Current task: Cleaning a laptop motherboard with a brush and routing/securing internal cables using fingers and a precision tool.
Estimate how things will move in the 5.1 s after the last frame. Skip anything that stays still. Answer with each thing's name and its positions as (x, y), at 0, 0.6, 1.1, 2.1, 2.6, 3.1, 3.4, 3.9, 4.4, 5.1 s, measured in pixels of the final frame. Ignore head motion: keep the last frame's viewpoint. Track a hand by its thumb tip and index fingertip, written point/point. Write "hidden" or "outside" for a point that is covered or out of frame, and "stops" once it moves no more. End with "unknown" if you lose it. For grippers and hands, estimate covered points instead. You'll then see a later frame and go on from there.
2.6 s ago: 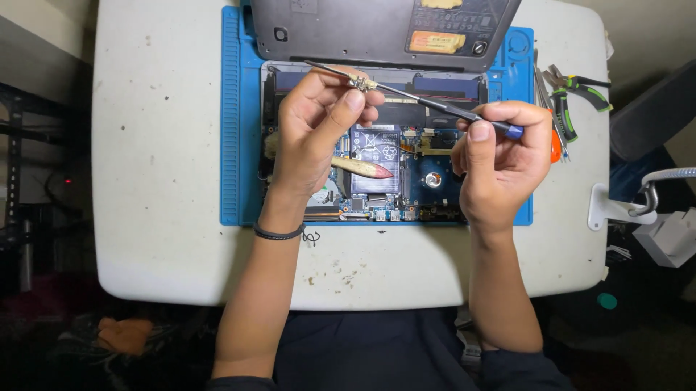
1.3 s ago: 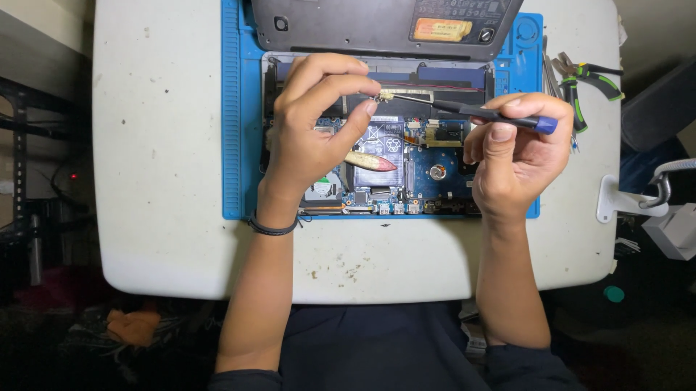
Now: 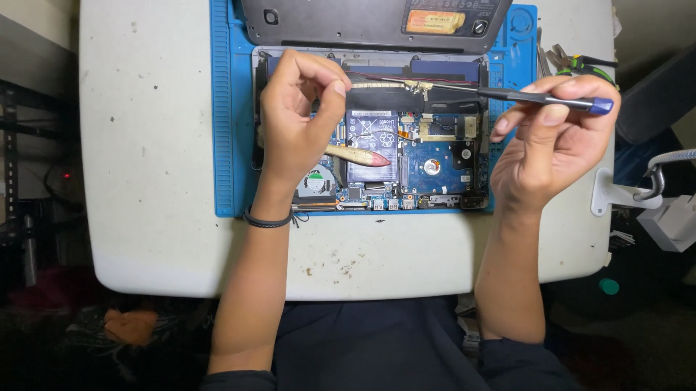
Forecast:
black precision screwdriver with blue cap: (481, 92) (483, 100) (484, 97) (403, 104) (383, 93) (355, 64) (353, 60) (356, 59) (433, 61) (410, 106)
left hand: (338, 82)/(334, 86) (353, 88)/(334, 81) (361, 92)/(341, 94) (295, 103)/(336, 106) (292, 105)/(334, 105) (295, 107)/(329, 105) (297, 106)/(328, 105) (294, 107)/(330, 105) (300, 106)/(329, 105) (325, 110)/(327, 114)
right hand: (558, 103)/(562, 96) (563, 115)/(568, 110) (565, 101)/(564, 98) (441, 95)/(449, 87) (403, 83)/(414, 73) (358, 50)/(371, 15) (353, 41)/(368, 3) (357, 40)/(367, 7) (491, 30)/(515, 5) (339, 116)/(344, 102)

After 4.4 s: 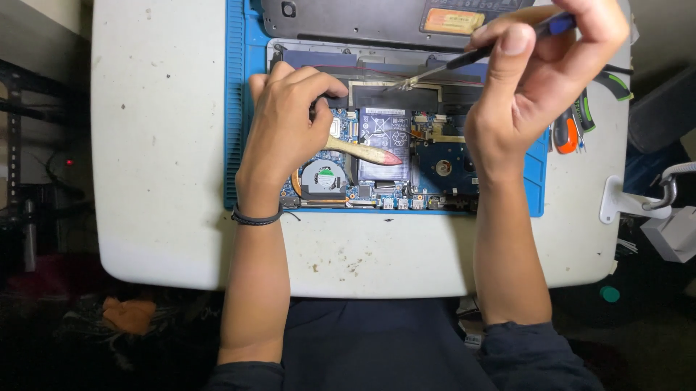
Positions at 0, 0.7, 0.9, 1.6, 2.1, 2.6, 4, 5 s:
black precision screwdriver with blue cap: (462, 61) (426, 106) (427, 105) (425, 116) (426, 117) (425, 119) (427, 115) (429, 108)
left hand: (316, 101)/(345, 101) (340, 106)/(342, 111) (341, 106)/(344, 110) (338, 108)/(348, 114) (340, 109)/(348, 114) (338, 105)/(349, 111) (340, 106)/(347, 115) (335, 104)/(343, 112)
right hand: (525, 32)/(552, 7) (353, 112)/(360, 99) (360, 110)/(355, 102) (359, 111)/(361, 96) (362, 111)/(361, 108) (362, 106)/(362, 107) (362, 109)/(358, 105) (367, 111)/(362, 113)

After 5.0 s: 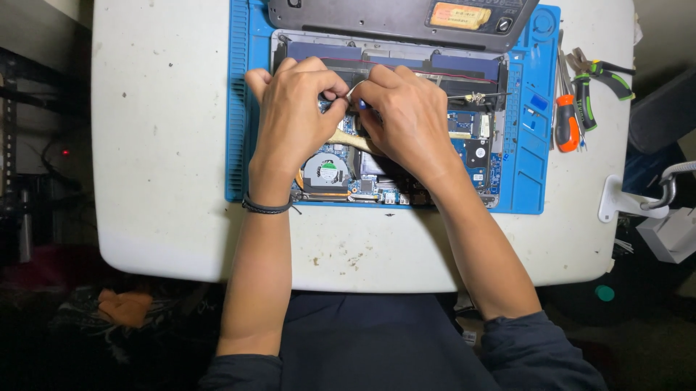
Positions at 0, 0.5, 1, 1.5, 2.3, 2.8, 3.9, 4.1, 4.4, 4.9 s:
white flat ribbon cable: (398, 74) (398, 76) (399, 75) (396, 70) (395, 60) (398, 65) (399, 68) (399, 70) (395, 70) (400, 77)

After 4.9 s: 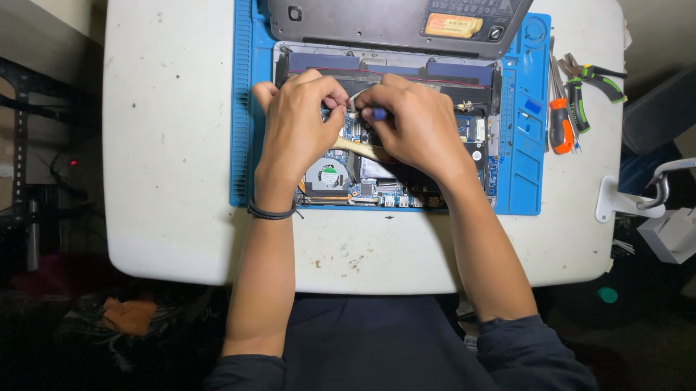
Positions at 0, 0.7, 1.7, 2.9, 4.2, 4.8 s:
black precision screwdriver with blue cap: (436, 110) (526, 102) (443, 114) (407, 111) (405, 117) (401, 119)
left hand: (336, 107)/(346, 112) (418, 110)/(422, 107) (441, 111)/(435, 112) (411, 113)/(417, 108) (414, 123)/(421, 114) (411, 123)/(418, 115)
right hand: (378, 115)/(364, 111) (514, 54)/(505, 53) (395, 106)/(379, 82) (470, 109)/(452, 106) (464, 114)/(456, 118) (469, 118)/(452, 114)

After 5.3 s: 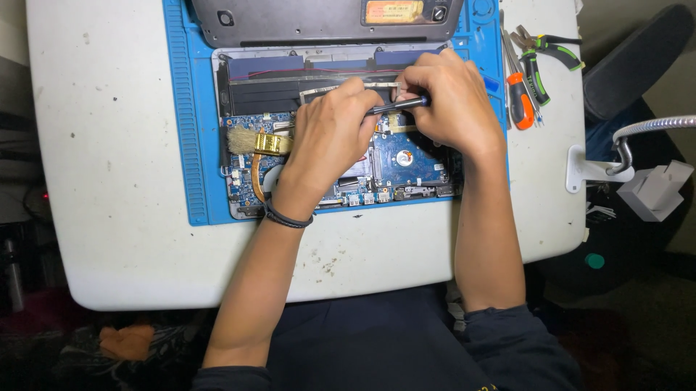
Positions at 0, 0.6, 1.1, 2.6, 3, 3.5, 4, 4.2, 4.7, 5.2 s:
black precision screwdriver with blue cap: (353, 114) (358, 116) (359, 115) (215, 71) (257, 80) (296, 85) (322, 63) (384, 57) (385, 56) (342, 82)
left hand: (378, 118)/(378, 106) (384, 118)/(388, 106) (385, 117)/(387, 103) (184, 43)/(210, 29) (216, 48)/(243, 40) (268, 59)/(307, 39) (306, 74)/(321, 23) (356, 102)/(358, 66) (305, 90)/(318, 68) (286, 99)/(296, 83)
right hand: (424, 100)/(406, 103) (417, 98)/(405, 106) (410, 107)/(405, 101) (370, 87)/(376, 87) (393, 60)/(385, 65) (327, 117)/(333, 114) (351, 85)/(342, 79) (372, 74)/(384, 72) (393, 51)/(397, 41) (335, 85)/(337, 80)

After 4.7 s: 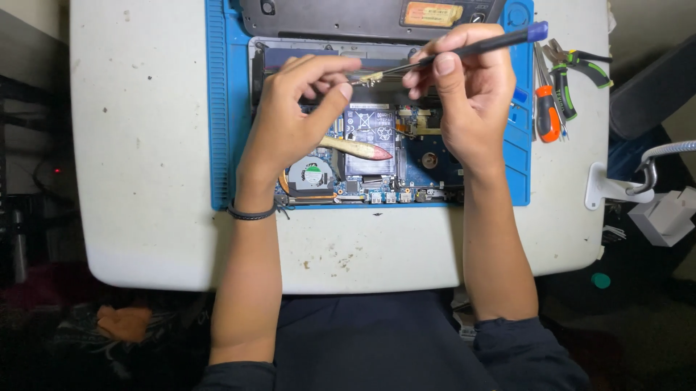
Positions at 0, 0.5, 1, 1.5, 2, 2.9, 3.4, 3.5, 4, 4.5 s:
black precision screwdriver with blue cap: (433, 60) (387, 82) (373, 80) (366, 76) (338, 42) (340, 43) (340, 46) (342, 46) (415, 56) (450, 67)
left hand: (346, 87)/(361, 67) (320, 95)/(332, 80) (318, 96)/(328, 91) (322, 95)/(328, 93) (323, 98)/(325, 93) (322, 98)/(328, 93) (321, 97)/(325, 94) (321, 96)/(325, 93) (328, 98)/(351, 88) (370, 107)/(374, 104)
right hand: (443, 56)/(446, 46) (380, 84)/(382, 80) (369, 78)/(363, 83) (360, 72)/(358, 82) (346, 34)/(339, 1) (345, 19)/(330, 11) (337, 24)/(340, 9) (345, 17)/(337, 12) (468, 17)/(487, 5) (505, 48)/(530, 19)

